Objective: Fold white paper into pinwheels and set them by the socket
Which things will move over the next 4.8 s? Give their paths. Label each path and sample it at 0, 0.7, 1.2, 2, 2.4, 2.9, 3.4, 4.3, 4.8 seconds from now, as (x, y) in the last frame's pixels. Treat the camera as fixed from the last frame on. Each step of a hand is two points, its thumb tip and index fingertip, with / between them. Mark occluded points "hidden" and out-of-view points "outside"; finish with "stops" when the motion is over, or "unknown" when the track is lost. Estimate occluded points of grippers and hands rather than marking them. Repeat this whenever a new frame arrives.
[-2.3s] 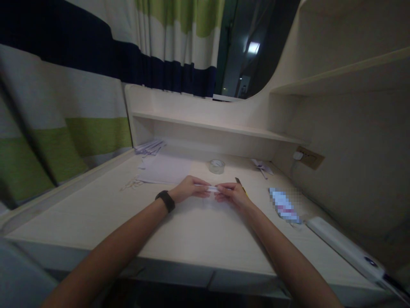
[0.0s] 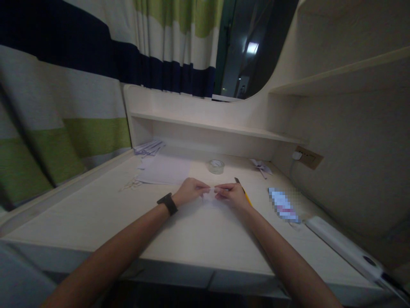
folded white paper strip: (212, 190) (213, 188) (213, 190) (204, 160) (209, 163) (208, 163) (207, 160) (218, 175) (216, 173)
yellow utility knife: (246, 195) (246, 195) (246, 195) (244, 195) (249, 188) (215, 155) (215, 160) (221, 164) (221, 166)
left hand: (210, 190)/(210, 192) (208, 193)/(208, 195) (208, 195)/(208, 199) (205, 165)/(205, 168) (211, 170)/(209, 171) (209, 169)/(208, 171) (204, 164)/(203, 166) (211, 178)/(206, 181) (205, 175)/(204, 178)
right hand: (215, 190)/(215, 188) (215, 190)/(215, 188) (214, 192)/(213, 191) (240, 195)/(248, 198) (242, 181)/(245, 182) (212, 159)/(214, 158) (215, 168)/(215, 164) (218, 170)/(221, 168) (220, 173)/(221, 171)

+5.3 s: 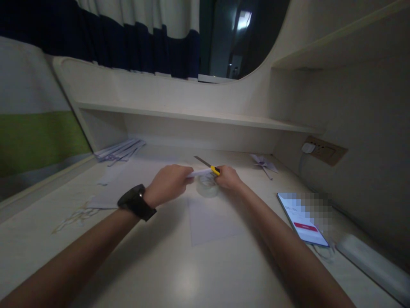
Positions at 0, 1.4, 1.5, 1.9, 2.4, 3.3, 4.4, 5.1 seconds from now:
folded white paper strip: (200, 173) (206, 176) (204, 176) (196, 178) (185, 176) (170, 179) (199, 177) (204, 179)
clear tape roll: (208, 184) (215, 191) (214, 191) (210, 187) (208, 184) (213, 180) (216, 189) (214, 195)
yellow utility knife: (217, 172) (223, 177) (222, 177) (219, 175) (218, 175) (226, 168) (225, 177) (225, 181)
left hand: (190, 179)/(188, 183) (205, 185)/(203, 187) (203, 186)/(201, 188) (192, 187)/(187, 192) (183, 187)/(180, 189) (176, 193)/(173, 197) (196, 184)/(193, 183) (204, 187)/(199, 187)
right hand: (217, 179)/(214, 174) (218, 186)/(211, 181) (218, 186)/(210, 180) (219, 182)/(215, 180) (219, 180)/(216, 178) (223, 175)/(223, 177) (222, 185)/(221, 185) (219, 191)/(215, 188)

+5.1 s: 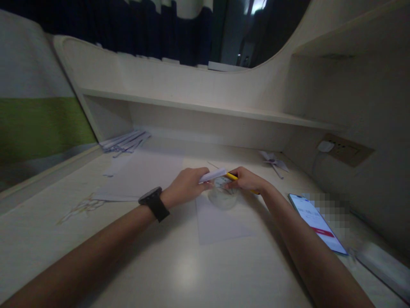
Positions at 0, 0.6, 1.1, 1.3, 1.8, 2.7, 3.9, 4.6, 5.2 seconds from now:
folded white paper strip: (213, 175) (210, 176) (211, 170) (207, 166) (218, 172) (222, 178) (225, 181) (222, 176) (220, 172)
clear tape roll: (223, 192) (226, 193) (228, 193) (226, 190) (230, 186) (225, 187) stops
yellow utility knife: (234, 178) (236, 179) (234, 179) (233, 177) (232, 169) (285, 257) (261, 245) (253, 222) (237, 201)
left hand: (212, 184)/(208, 183) (215, 191)/(214, 185) (219, 194)/(218, 171) (215, 189)/(213, 175) (220, 191)/(221, 180) (221, 185)/(215, 187) (220, 185)/(215, 185) (219, 182)/(215, 186) (219, 181)/(214, 185)
right hand: (227, 188)/(223, 185) (228, 189)/(222, 182) (228, 190)/(218, 181) (226, 187)/(218, 177) (226, 179)/(220, 173) (258, 219)/(248, 212) (234, 211)/(229, 198) (238, 189)/(234, 191) (225, 189)/(228, 179)

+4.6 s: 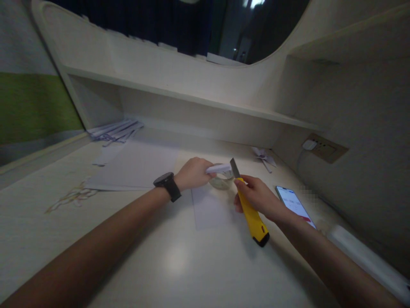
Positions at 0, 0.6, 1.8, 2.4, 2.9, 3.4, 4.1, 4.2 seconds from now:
folded white paper strip: (218, 169) (216, 164) (201, 151) (185, 177) (181, 175) (179, 175) (194, 192) (198, 193)
clear tape roll: (222, 177) (222, 177) (222, 177) (222, 177) (222, 178) (212, 156) stops
yellow utility knife: (249, 207) (234, 190) (257, 187) (242, 177) (247, 187) stops
left hand: (215, 174)/(210, 177) (215, 173)/(210, 177) (211, 170)/(210, 167) (197, 195)/(196, 193) (194, 191)/(191, 190) (193, 190)/(189, 190) (204, 208)/(205, 204) (208, 209)/(207, 204)
right hand: (234, 179)/(229, 182) (220, 181)/(223, 171) (248, 175)/(252, 170) (236, 173)/(243, 166) (237, 184)/(227, 173) (222, 164)/(216, 159) (202, 201)/(200, 193) (202, 203)/(203, 198)

